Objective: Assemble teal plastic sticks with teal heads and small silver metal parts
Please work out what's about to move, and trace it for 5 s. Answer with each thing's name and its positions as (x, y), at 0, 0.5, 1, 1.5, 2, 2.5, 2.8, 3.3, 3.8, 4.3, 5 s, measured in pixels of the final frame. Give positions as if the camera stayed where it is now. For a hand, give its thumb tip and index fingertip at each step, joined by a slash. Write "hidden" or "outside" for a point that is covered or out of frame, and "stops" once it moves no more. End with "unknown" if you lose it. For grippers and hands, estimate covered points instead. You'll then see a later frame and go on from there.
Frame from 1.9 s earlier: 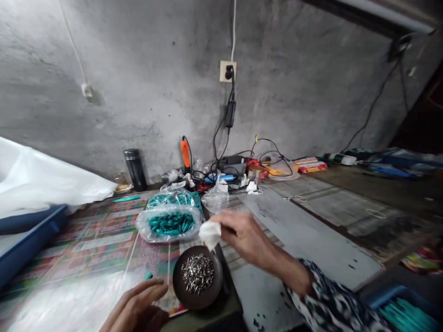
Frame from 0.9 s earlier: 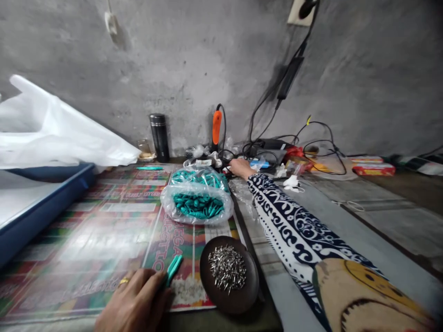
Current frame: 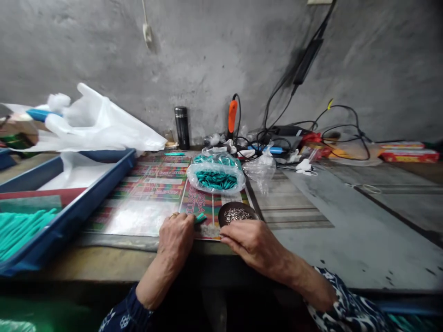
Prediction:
teal plastic stick: (199, 218) (216, 229) (220, 258) (239, 283) (246, 303) (240, 299) (239, 292) (230, 217) (221, 254) (213, 265) (215, 246)
teal plastic stick: (201, 220) (217, 224) (225, 243) (232, 254) (232, 269) (232, 270) (232, 257) (223, 199) (219, 225) (216, 238) (218, 217)
left hand: (187, 225)/(193, 226) (218, 236)/(217, 234) (224, 244)/(221, 242) (235, 263)/(233, 257) (242, 274)/(239, 273) (240, 273)/(236, 275) (239, 258)/(235, 260) (235, 197)/(223, 198) (224, 241)/(218, 238) (219, 256)/(213, 252) (222, 218)/(217, 222)
right hand: (221, 237)/(220, 240) (210, 244)/(209, 229) (222, 257)/(216, 249) (231, 279)/(224, 238) (231, 286)/(221, 251) (229, 288)/(219, 253) (225, 274)/(217, 240) (214, 214)/(206, 192) (211, 250)/(206, 219) (209, 263)/(205, 231) (206, 236)/(202, 203)

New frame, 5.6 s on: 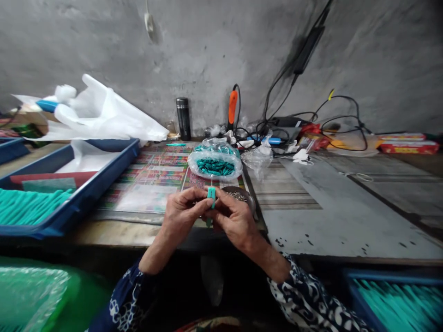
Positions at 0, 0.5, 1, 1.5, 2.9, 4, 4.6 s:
teal plastic stick: (210, 196) (207, 213) (210, 236) (219, 219) (197, 221) (214, 250) (216, 254)
teal plastic stick: (214, 196) (210, 213) (214, 236) (222, 218) (200, 223) (217, 252) (218, 257)
teal plastic head: hidden hidden hidden hidden (220, 184) (236, 233) (233, 240)
left hand: (215, 201)/(211, 202) (213, 219)/(209, 218) (218, 230)/(214, 236) (222, 229)/(222, 223) (202, 220)/(203, 223) (218, 249)/(221, 253) (217, 257)/(223, 259)
right hand: (203, 210)/(201, 190) (206, 228)/(203, 204) (212, 229)/(204, 218) (216, 222)/(219, 220) (218, 185)/(217, 181) (236, 237)/(235, 227) (236, 242)/(235, 234)

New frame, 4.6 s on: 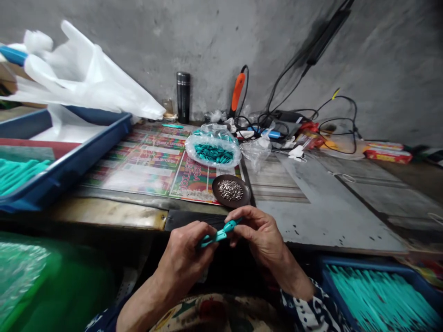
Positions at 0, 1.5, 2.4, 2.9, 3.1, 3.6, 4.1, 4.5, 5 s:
teal plastic stick: (210, 238) (209, 262) (211, 275) (212, 273) (214, 263) (207, 244) (205, 239) (207, 244) hidden
teal plastic stick: (213, 241) (211, 265) (212, 278) (213, 275) (216, 264) (208, 246) (207, 241) (208, 247) hidden
teal plastic head: (229, 226) (226, 257) (225, 272) (226, 268) (228, 258) (222, 238) (220, 232) (222, 238) (220, 248)
left hand: (211, 240)/(217, 243) (213, 263)/(216, 265) (216, 272)/(217, 274) (218, 272)/(219, 272) (217, 260)/(220, 262) (210, 243)/(215, 241) (210, 236)/(213, 237) (210, 240)/(212, 244) (214, 251)/(217, 255)
right hand: (232, 228)/(232, 220) (220, 261)/(219, 252) (224, 270)/(220, 272) (225, 270)/(221, 268) (232, 256)/(226, 246) (241, 205)/(239, 196) (241, 204)/(238, 205) (234, 222)/(236, 228) (223, 241)/(224, 249)

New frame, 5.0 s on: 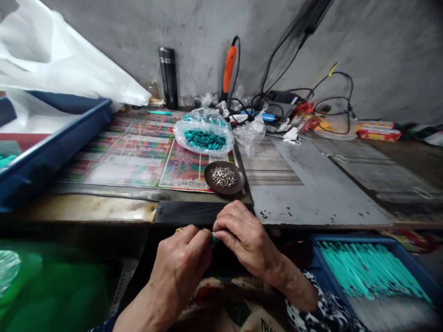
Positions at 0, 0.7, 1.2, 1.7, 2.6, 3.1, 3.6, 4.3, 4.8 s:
teal plastic head: (213, 236) (214, 238) (216, 236) (218, 234) (224, 235) (224, 235) (223, 236) (219, 240) (224, 238)
right hand: (216, 229)/(217, 237) (221, 233)/(216, 241) (223, 234)/(215, 240) (216, 231)/(222, 237) (213, 235)/(217, 240) (211, 237)/(216, 240) (212, 239)/(214, 243) (217, 228)/(214, 245) (215, 234)/(212, 243)

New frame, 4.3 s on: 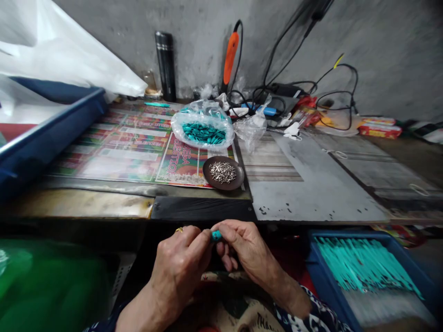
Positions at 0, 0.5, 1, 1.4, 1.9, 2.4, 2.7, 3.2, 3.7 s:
teal plastic stick: hidden hidden (204, 231) (188, 220) (187, 219) (189, 227) (195, 231) (198, 231) (190, 203)
teal plastic stick: hidden hidden (205, 234) (190, 222) (188, 221) (191, 229) (196, 234) (200, 233) (192, 205)
teal plastic head: (217, 236) (222, 235) (217, 225) (203, 212) (201, 211) (206, 218) (209, 225) (208, 224) (203, 199)
left hand: (210, 237)/(212, 238) (211, 240)/(211, 241) (204, 229)/(209, 228) (193, 217)/(195, 216) (192, 215)/(194, 216) (194, 223)/(197, 224) (201, 229)/(204, 230) (201, 226)/(203, 231) (189, 205)/(191, 204)
right hand: (216, 224)/(211, 241) (213, 230)/(210, 239) (234, 203)/(229, 205) (227, 186)/(224, 180) (225, 189)/(223, 186) (224, 199)/(222, 204) (215, 217)/(216, 224) (215, 229)/(208, 228) (228, 209)/(221, 205)

